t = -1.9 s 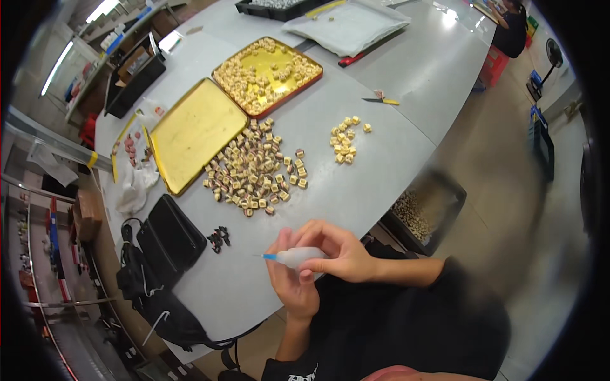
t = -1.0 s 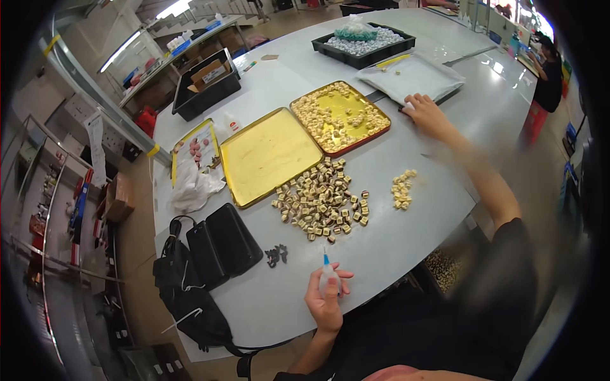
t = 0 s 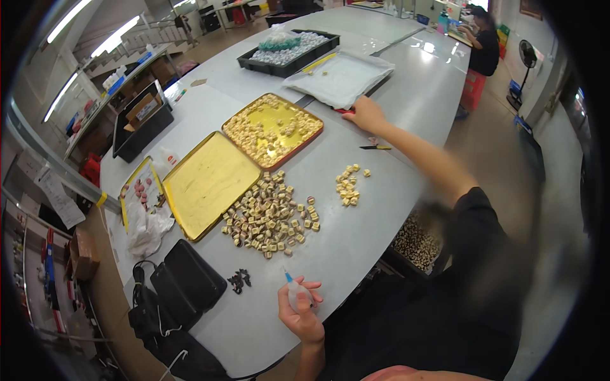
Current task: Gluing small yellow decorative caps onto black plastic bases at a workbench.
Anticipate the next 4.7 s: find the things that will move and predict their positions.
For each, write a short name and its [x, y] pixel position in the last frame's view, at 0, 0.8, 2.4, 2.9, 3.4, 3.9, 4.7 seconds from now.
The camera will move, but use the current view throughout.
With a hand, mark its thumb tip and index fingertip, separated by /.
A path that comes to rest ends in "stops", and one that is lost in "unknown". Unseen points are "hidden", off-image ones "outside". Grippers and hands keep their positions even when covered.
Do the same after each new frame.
glue bottle with blue needle tip: [298, 294] [324, 296] hidden [333, 299] [334, 299] [323, 295] [317, 298]
red lighter: [346, 111] [364, 186] [356, 250] [357, 251] [356, 251] [384, 223] [386, 206]
left hand: [300, 291]/[303, 280] [330, 291]/[322, 273] unknown
right hand: [352, 115]/[356, 111] [365, 181]/[361, 195] [360, 237]/[374, 258] [359, 238]/[374, 257] [360, 236]/[372, 258] [401, 202]/[382, 237] [397, 194]/[375, 211]

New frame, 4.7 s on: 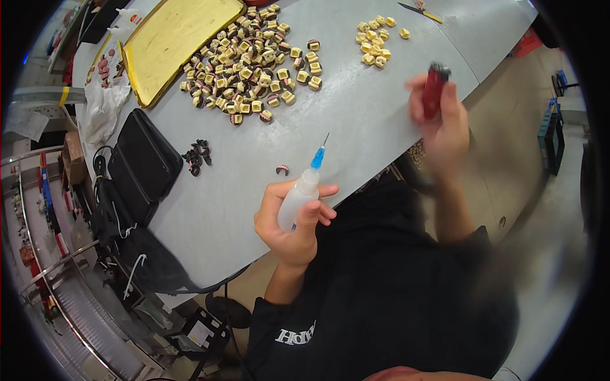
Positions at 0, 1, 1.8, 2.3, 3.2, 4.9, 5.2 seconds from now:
glue bottle with blue needle tip: [298, 201] [315, 180] [380, 105] [373, 106] [360, 113] [357, 120] [360, 118]
red lighter: [435, 90] outside stops
black U-shaped plastic base: [282, 170] [282, 170] [282, 170] [288, 175] [300, 186] [310, 192] [310, 191]
left hand: [313, 195]/[306, 189] [326, 195]/[293, 160] [276, 176]/[269, 163] [289, 178]/[284, 164] [310, 201]/[290, 182] [321, 206]/[284, 194] [322, 206]/[284, 193]
right hand: [456, 81]/[414, 90] [334, 206]/[316, 157] [394, 108]/[379, 90] [385, 109]/[369, 92] [368, 121]/[357, 91] [375, 128]/[359, 89] [373, 139]/[362, 85]

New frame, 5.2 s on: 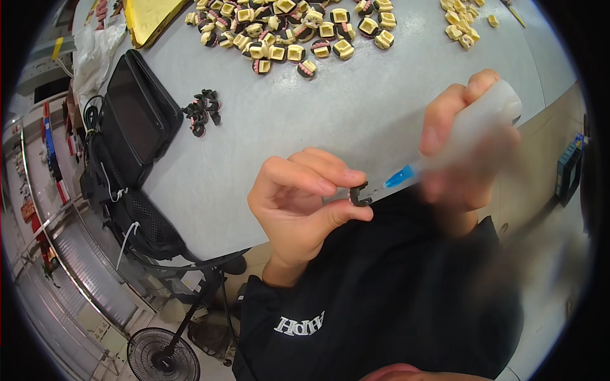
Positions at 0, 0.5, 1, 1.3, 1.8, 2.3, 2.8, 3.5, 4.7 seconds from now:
glue bottle with blue needle tip: [469, 128] [468, 130] [477, 101] [492, 89] [416, 83] stops
black U-shaped plastic base: [358, 194] [360, 194] [345, 190] [335, 187] [333, 181] [332, 175] [348, 194] [352, 205] [401, 211]
small yellow cap: hidden hidden hidden hidden hidden hidden [427, 200] [369, 208] [397, 224]
left hand: [367, 212]/[321, 188] [368, 212]/[319, 187] [358, 213]/[305, 183] [347, 208]/[297, 183] unknown
right hand: [469, 159]/[461, 70] [492, 148]/[462, 68] [523, 112]/[465, 55] [501, 103]/[484, 58] [428, 98]/[455, 70] [467, 47]/[472, 35] [433, 187]/[445, 174] [371, 220]/[374, 181] [390, 260]/[374, 207]

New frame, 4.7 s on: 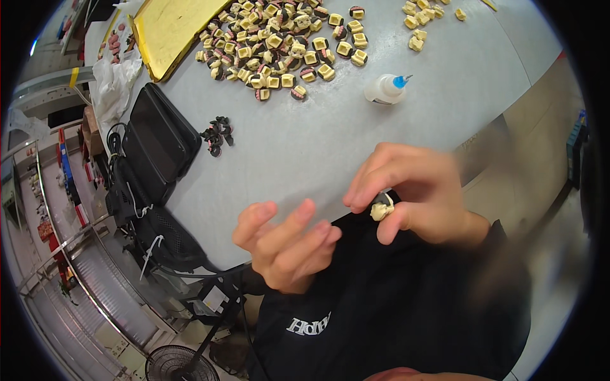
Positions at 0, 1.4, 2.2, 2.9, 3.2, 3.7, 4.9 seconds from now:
small yellow cap: [380, 211] [394, 216] hidden hidden hidden hidden hidden
black U-shaped plastic base: hidden hidden hidden hidden hidden [242, 152] [267, 159]
left hand: [338, 223]/[328, 226] [308, 245]/[304, 235] [243, 168]/[227, 150] [240, 146]/[229, 136] [229, 155]/[225, 147] [242, 158]/[232, 150] [276, 166]/[250, 148]
right hand: [377, 241]/[361, 199] [397, 213]/[380, 215] [340, 15]/outside outside [331, 12]/outside [351, 9]/outside [386, 119]/[361, 78]

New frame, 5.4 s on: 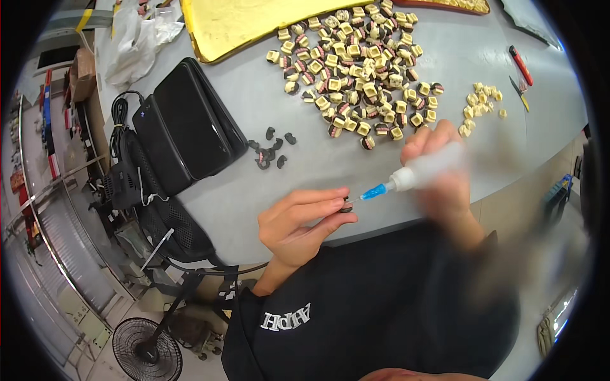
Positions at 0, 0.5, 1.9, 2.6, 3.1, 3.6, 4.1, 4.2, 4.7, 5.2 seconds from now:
glue bottle with blue needle tip: [426, 168] [432, 162] [428, 172] [427, 176] [517, 114] [481, 79] stops
black U-shaped plastic base: [345, 205] [345, 209] [349, 216] [350, 218] [333, 212] [316, 206] [320, 208] [320, 210] [347, 224] [352, 227]
small yellow cap: hidden hidden hidden hidden hidden hidden [484, 109] [486, 107] [356, 228] [359, 227]
left hand: [346, 210]/[336, 196] [348, 214]/[333, 194] [354, 221]/[328, 195] [355, 224]/[327, 196] [346, 222]/[305, 189] [333, 214]/[294, 189] [334, 213]/[301, 190] [334, 212]/[301, 191] [350, 231]/[329, 193] [355, 231]/[335, 210]
right hand: [435, 177]/[424, 139] [461, 160]/[431, 136] [443, 174]/[431, 151] [456, 186]/[432, 145] [514, 117]/[524, 98] [487, 89]/[501, 66] [490, 120]/[495, 104] [493, 124]/[501, 108] [382, 231]/[374, 224] [370, 239]/[370, 226]

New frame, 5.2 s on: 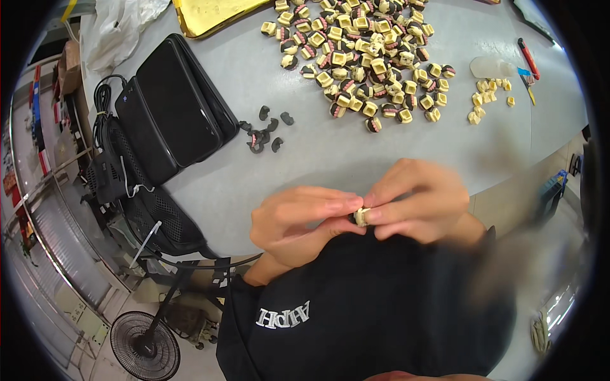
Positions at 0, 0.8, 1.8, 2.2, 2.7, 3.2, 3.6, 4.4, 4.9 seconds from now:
glue bottle with blue needle tip: [492, 68] [492, 68] [492, 68] [492, 68] [492, 68] [492, 62] [523, 112] [445, 159] [438, 163]
black U-shaped plastic base: [355, 217] [390, 191] [398, 127] [347, 129] stops
small yellow cap: [362, 217] [391, 199] [396, 134] [348, 127] stops
black U-shaped plastic base: hidden hidden hidden hidden hidden [292, 186] [305, 174] [348, 204] [351, 206]
left hand: [360, 223]/[339, 200] [362, 221]/[344, 197] [311, 179]/[289, 148] [285, 152]/[281, 139] [299, 167]/[296, 165] [288, 198]/[293, 158] [323, 185]/[304, 147] [359, 214]/[345, 188] [361, 218]/[346, 190]
right hand: [377, 233]/[377, 218] [391, 216]/[383, 169] [386, 156]/[404, 129] [448, 133]/[461, 124] [513, 94]/[534, 85] [495, 68]/[502, 55] [524, 118]/[520, 81] [456, 163]/[440, 135] [443, 168]/[435, 141]

